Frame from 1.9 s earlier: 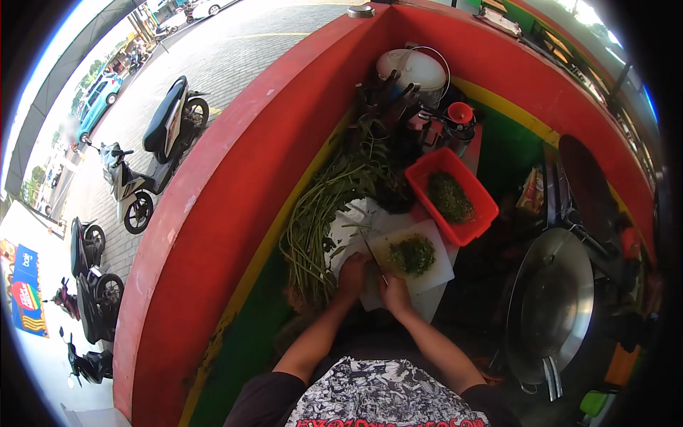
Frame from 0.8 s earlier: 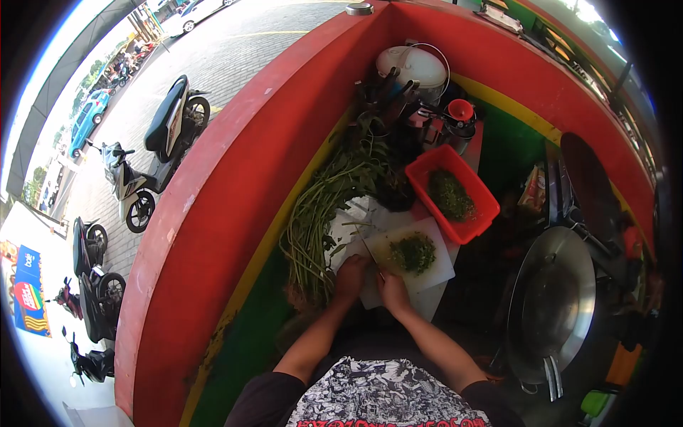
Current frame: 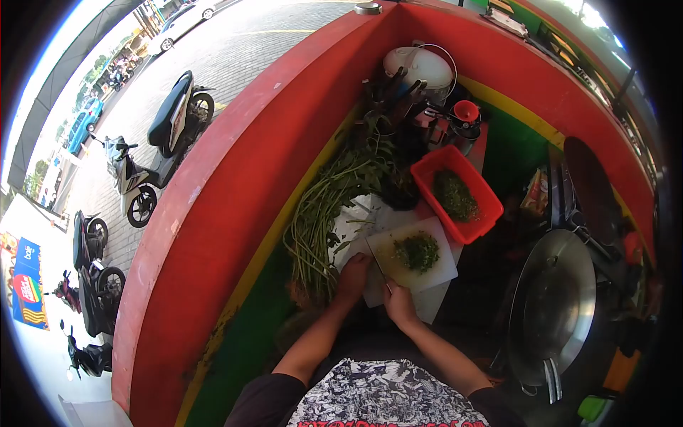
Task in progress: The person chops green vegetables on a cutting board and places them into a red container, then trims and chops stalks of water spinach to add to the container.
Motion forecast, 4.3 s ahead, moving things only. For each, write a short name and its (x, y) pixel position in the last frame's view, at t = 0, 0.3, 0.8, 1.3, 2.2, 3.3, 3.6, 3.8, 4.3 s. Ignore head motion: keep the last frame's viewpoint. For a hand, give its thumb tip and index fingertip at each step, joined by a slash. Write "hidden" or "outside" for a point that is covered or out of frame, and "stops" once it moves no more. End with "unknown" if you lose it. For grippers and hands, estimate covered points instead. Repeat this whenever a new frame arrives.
kitchen knife: (380, 268) (380, 266) (382, 262) (390, 274) (387, 265) (390, 278) (383, 260) stops
right hand: (386, 281)/(385, 277) (384, 279)/(384, 273) (386, 275)/(387, 268) (395, 293)/(396, 277) (392, 283)/(394, 281) (395, 296)/(399, 293) (389, 276)/(391, 276) (394, 287)/(396, 288) (390, 281)/(392, 280)

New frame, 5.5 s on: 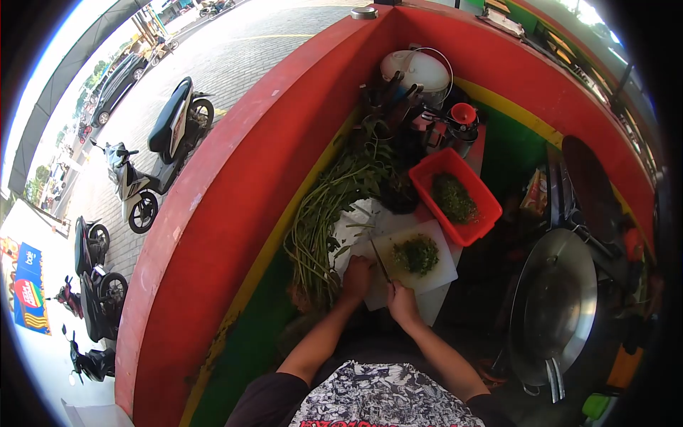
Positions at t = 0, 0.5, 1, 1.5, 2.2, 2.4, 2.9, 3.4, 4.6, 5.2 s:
kitchen knife: (382, 266) (377, 257) (379, 265) (383, 272) (384, 272) (383, 270) (383, 274) (388, 279) (414, 291) (413, 259)
left hand: (372, 264)/(373, 261) (372, 264)/(372, 262) (371, 267)/(373, 264) (371, 269)/(372, 266) (373, 270)/(373, 267) (373, 270)/(374, 268) (378, 270)/(378, 264) (380, 271)/(379, 265) (369, 224)/(373, 217) (378, 238)/(378, 235)
right hand: (390, 282)/(391, 282) (382, 270)/(385, 269) (385, 279)/(386, 277) (389, 288)/(391, 291) (390, 289)/(391, 290) (389, 288)/(390, 290) (390, 290)/(395, 291) (393, 294)/(396, 295) (426, 307)/(427, 298) (428, 284)/(424, 279)

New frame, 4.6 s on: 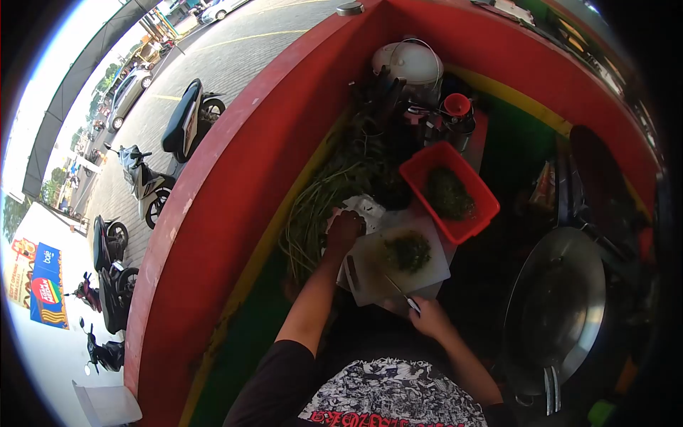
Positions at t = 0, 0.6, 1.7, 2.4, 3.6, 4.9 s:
kitchen knife: (399, 289) (395, 257) (385, 257) (370, 279) (363, 280) (364, 271)
water spinach stalk: hidden (362, 237) (379, 263) (376, 286) (381, 300) (397, 304)
left hand: (357, 221)/(362, 214) (361, 236)/(362, 232) (383, 263)/(386, 260) (375, 291)/(381, 255) (368, 299)/(369, 287) (382, 300)/(384, 287)
right hand: (410, 306)/(413, 297) (407, 284)/(407, 278) (411, 291)/(405, 280) (402, 310)/(397, 294) (395, 316)/(389, 299) (397, 312)/(394, 296)

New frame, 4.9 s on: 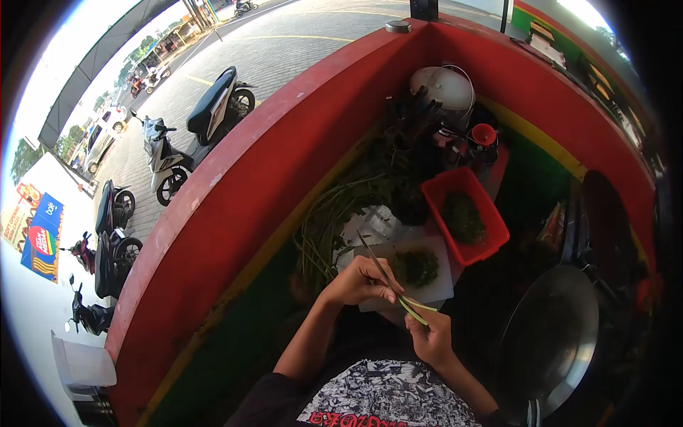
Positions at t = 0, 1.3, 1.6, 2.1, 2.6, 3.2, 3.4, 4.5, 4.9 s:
kitchen knife: (382, 271) (407, 285) (406, 285) (408, 288) (402, 290) (399, 286) (397, 273) (393, 272) (395, 280)
water spinach stalk: (409, 306) (372, 277) (390, 278) stops
left hand: (395, 300)/(399, 288) (371, 276)/(367, 272) (385, 277)/(385, 270) (386, 270)/(388, 266) (387, 271)/(388, 267) (387, 270)/(389, 263) (388, 270)/(389, 262) (381, 272)/(384, 265) (380, 272)/(384, 264)
right hand: (407, 315)/(406, 298) (414, 302)/(416, 298) (414, 305)/(416, 300) (412, 308)/(414, 300) (406, 310)/(407, 300) (403, 307)/(404, 297) (401, 295)/(403, 285) (395, 290)/(398, 279) (397, 298)/(398, 289)

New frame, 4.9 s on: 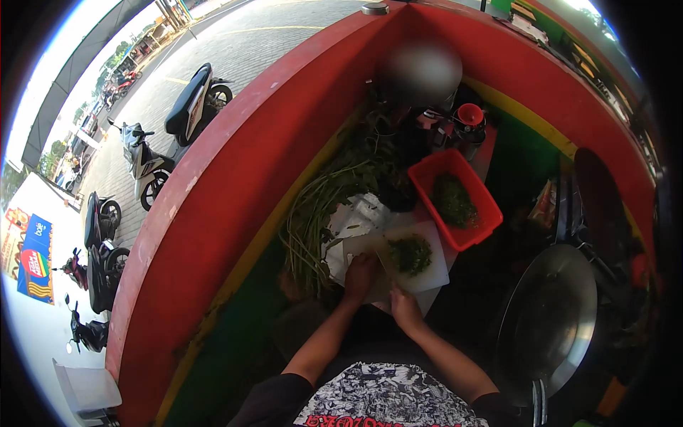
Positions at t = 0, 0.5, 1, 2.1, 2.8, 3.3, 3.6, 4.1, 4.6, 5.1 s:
kitchen knife: (388, 271) (388, 273) (386, 271) (386, 271) (381, 267) (379, 268) (381, 271) (378, 268) (374, 259) (373, 259)
right hand: (391, 289)/(391, 280) (392, 291)/(392, 280) (393, 289)/(393, 278) (390, 290)/(390, 279) (385, 282)/(386, 273) (384, 281)/(384, 271) (387, 287)/(387, 277) (385, 285)/(385, 274) (382, 279)/(382, 270) (381, 278)/(381, 270)

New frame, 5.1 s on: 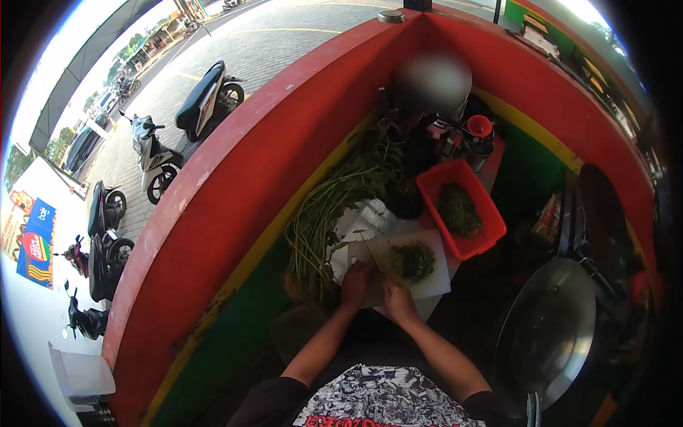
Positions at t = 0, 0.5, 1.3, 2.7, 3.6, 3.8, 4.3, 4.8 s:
kitchen knife: (377, 264) (378, 263) (379, 277) (376, 276) (375, 281) (370, 270) (372, 274) (389, 271)
right hand: (384, 283)/(384, 275) (384, 282)/(385, 273) (387, 291)/(387, 286) (382, 290)/(383, 281) (384, 295)/(383, 286) (381, 286)/(379, 279) (379, 289)/(379, 282) (396, 291)/(398, 282)

